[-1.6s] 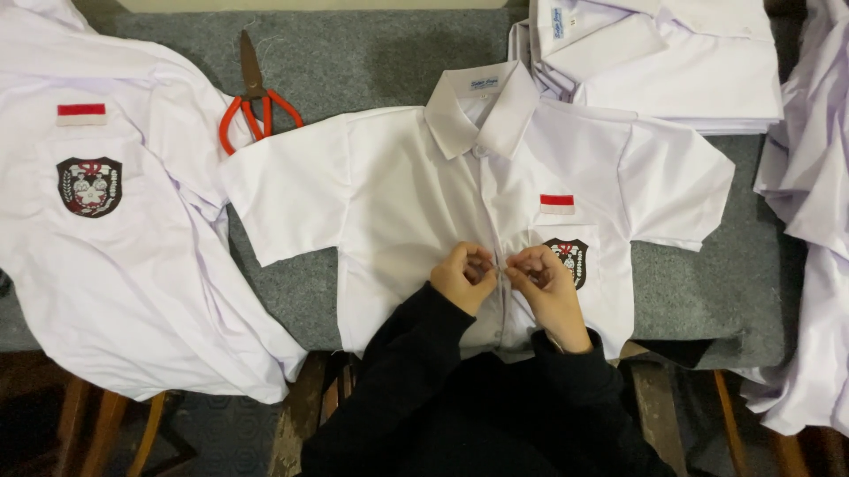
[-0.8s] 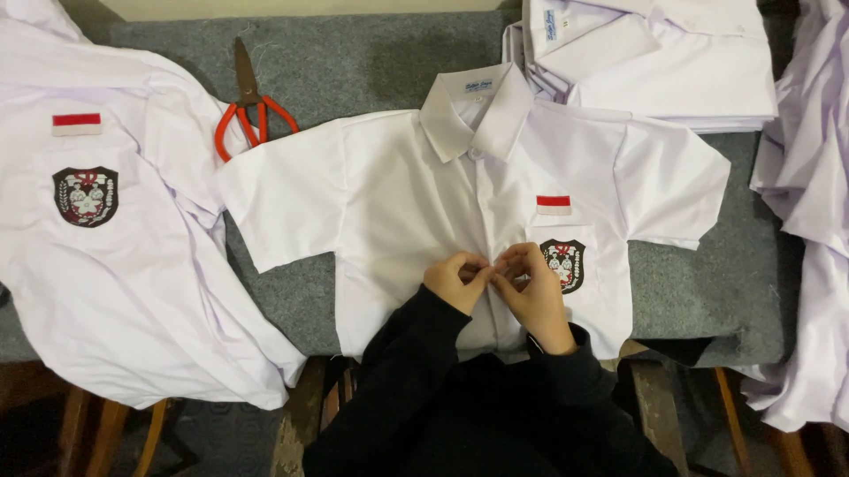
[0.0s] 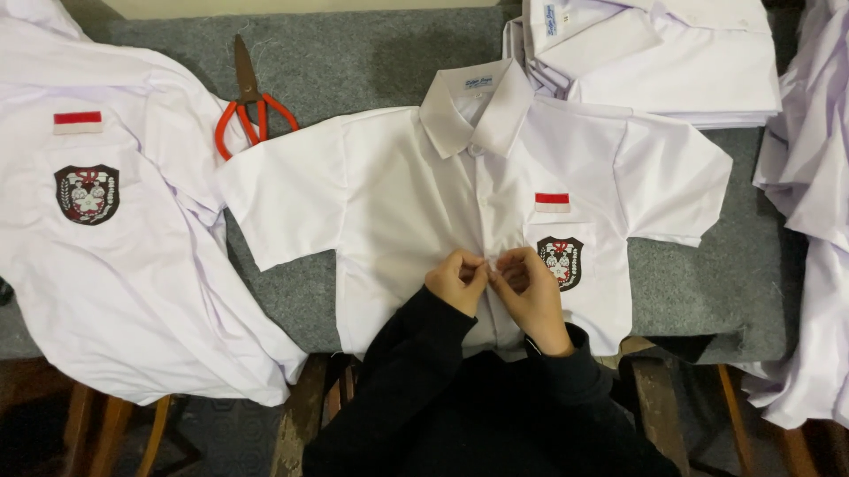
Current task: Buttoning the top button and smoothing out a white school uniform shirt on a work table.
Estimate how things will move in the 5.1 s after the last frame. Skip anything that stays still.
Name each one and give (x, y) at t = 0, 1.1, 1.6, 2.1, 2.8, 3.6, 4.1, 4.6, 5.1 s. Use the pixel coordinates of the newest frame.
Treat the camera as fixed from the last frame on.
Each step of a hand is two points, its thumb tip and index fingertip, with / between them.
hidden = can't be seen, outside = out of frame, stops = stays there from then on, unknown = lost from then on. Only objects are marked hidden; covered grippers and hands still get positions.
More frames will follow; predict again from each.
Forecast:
left hand: (486, 268)/(482, 268) (486, 268)/(463, 257) (486, 268)/(462, 259) (486, 269)/(462, 259) (486, 266)/(462, 262) (483, 266)/(464, 266) (484, 267)/(466, 268) (489, 278)/(480, 262) (475, 135)/(473, 134)
right hand: (490, 274)/(502, 264) (493, 276)/(496, 270) (496, 277)/(498, 271) (496, 277)/(498, 272) (495, 275)/(499, 271) (492, 272)/(498, 272) (495, 267)/(496, 269) (493, 269)/(498, 262) (490, 324)/(500, 313)

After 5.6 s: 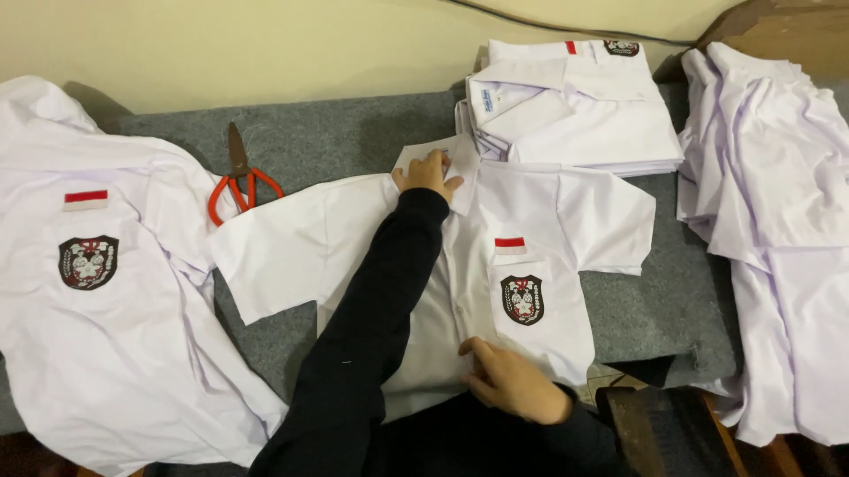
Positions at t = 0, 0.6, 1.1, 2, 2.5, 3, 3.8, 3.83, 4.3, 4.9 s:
white short-sleeved school uniform shirt: (458, 289) (453, 291) (454, 293) (455, 250) stops
left hand: (459, 180)/(446, 168) (342, 192)/(326, 179) (317, 176)/(282, 176) (405, 319)/(399, 298) (349, 375)/(331, 408) (360, 410)/(337, 404) (349, 409)/(346, 399) (350, 413)/(345, 403) (364, 356)/(355, 346) (466, 260)/(457, 230)
right hand: (463, 379)/(462, 357) (577, 185)/(598, 160) (632, 152)/(646, 168) (551, 258)/(561, 225) (587, 365)/(599, 361) (601, 358)/(601, 380) (579, 383)/(579, 370) (578, 384)/(583, 372) (590, 334)/(593, 330) (472, 260)/(464, 254)

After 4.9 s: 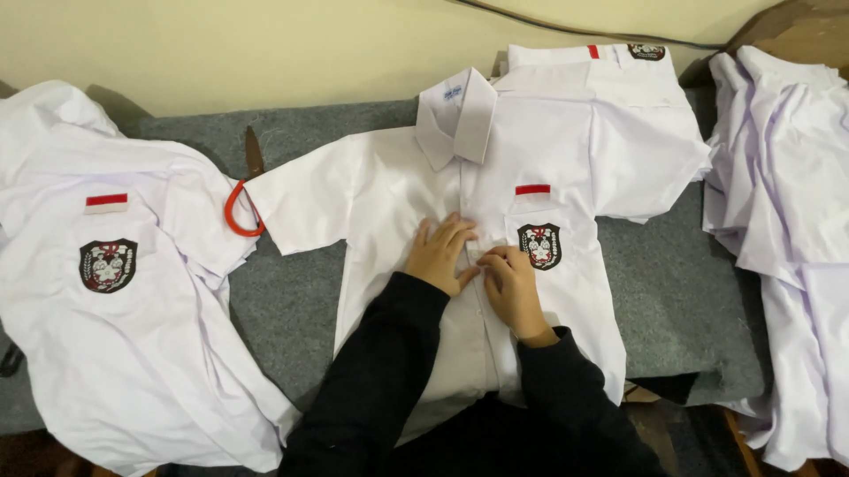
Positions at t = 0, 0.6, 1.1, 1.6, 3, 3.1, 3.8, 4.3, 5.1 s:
left hand: (482, 269)/(473, 238) (471, 279)/(484, 227) (475, 220)/(476, 204) (485, 231)/(471, 184) (480, 245)/(469, 186) (481, 245)/(467, 186) (576, 263)/(578, 225) (581, 228)/(583, 239) (591, 206)/(592, 218)
right hand: (488, 269)/(480, 263) (489, 279)/(467, 261) (489, 282)/(468, 255) (487, 288)/(473, 254) (567, 246)/(580, 227) (599, 267)/(616, 255) (612, 319)/(619, 329) (614, 361)/(621, 372) (612, 432)/(607, 414)

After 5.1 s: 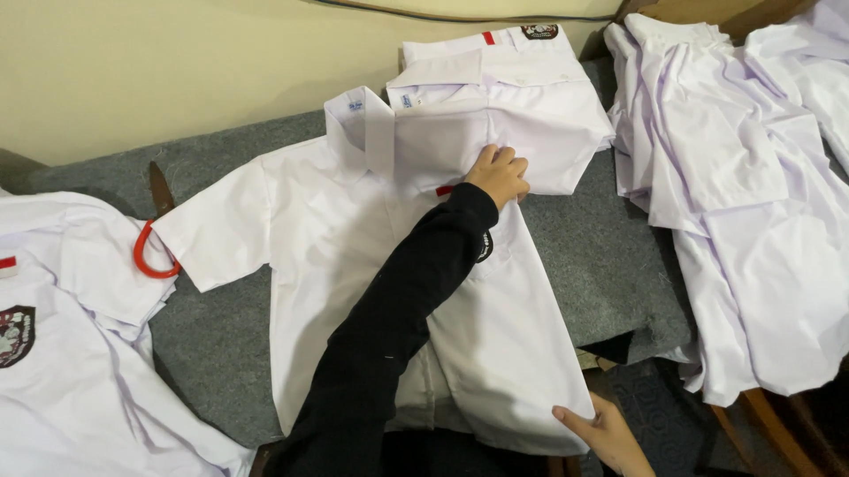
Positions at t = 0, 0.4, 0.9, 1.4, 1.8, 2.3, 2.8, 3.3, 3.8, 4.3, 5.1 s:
left hand: (510, 190)/(512, 201) (514, 177)/(515, 183) (515, 176)/(517, 182) (522, 289)/(519, 270) (485, 419)/(448, 434) (470, 404)/(463, 408) (471, 415)/(460, 414) (467, 412)/(461, 401) (465, 413)/(459, 399) (469, 414)/(465, 398) (470, 419)/(465, 405)
right hand: (558, 406)/(555, 389) (602, 396)/(583, 407) (579, 408)/(590, 414) (572, 386)/(582, 367) (570, 363)/(578, 354) (573, 352)/(573, 357) (574, 347)/(570, 361) (549, 292)/(556, 296) (547, 278)/(555, 287) (497, 247)/(507, 208) (437, 260)/(442, 221)

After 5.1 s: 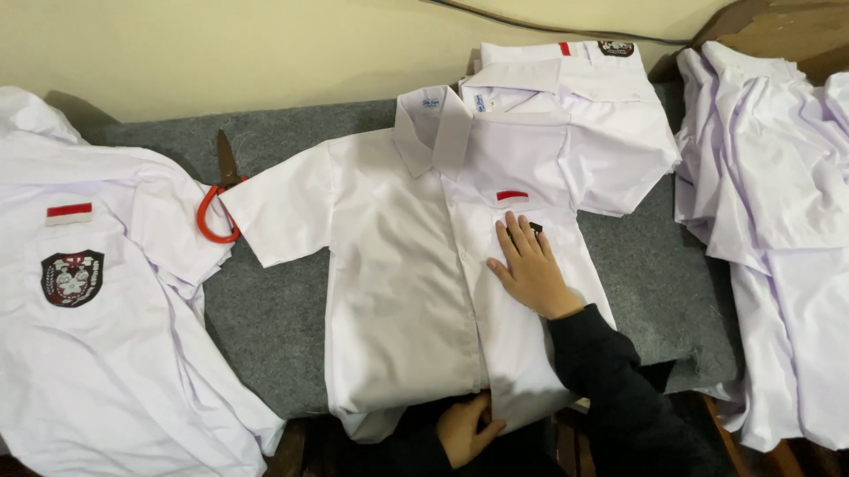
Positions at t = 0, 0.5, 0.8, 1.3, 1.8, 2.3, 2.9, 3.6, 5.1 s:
white short-sleeved school uniform shirt: (467, 254) (463, 258) (467, 260) (469, 289) (464, 271) stops
left hand: (504, 423)/(497, 409) (504, 431)/(499, 411) (506, 438)/(501, 418) (486, 435)/(473, 419) (466, 321)/(462, 307) stops
right hand: (491, 261)/(500, 223) (491, 240)/(493, 210) (485, 235)/(499, 202) (491, 284)/(496, 283) (473, 315)/(483, 310) (492, 303)/(483, 305) (482, 313)/(477, 312) (480, 315)/(476, 312) (477, 317)/(489, 306)

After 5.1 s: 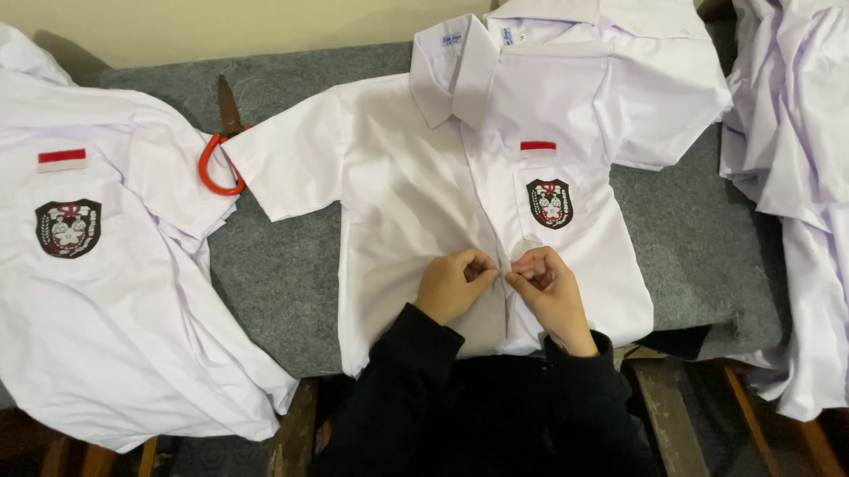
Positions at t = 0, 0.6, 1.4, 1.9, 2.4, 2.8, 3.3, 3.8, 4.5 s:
left hand: (492, 274)/(491, 270) (492, 275)/(491, 271) (492, 274)/(490, 270) (498, 269)/(491, 269) (495, 269)/(489, 268) (494, 269)/(487, 270) (492, 270)/(487, 268) (494, 278)/(480, 262) (491, 285)/(474, 267)
right hand: (505, 275)/(518, 263) (501, 269)/(517, 255) (505, 271)/(517, 261) (495, 278)/(513, 261) (492, 277)/(511, 263) (497, 276)/(513, 264) (494, 273)/(507, 269) (496, 274)/(505, 270) (492, 263)/(497, 266)

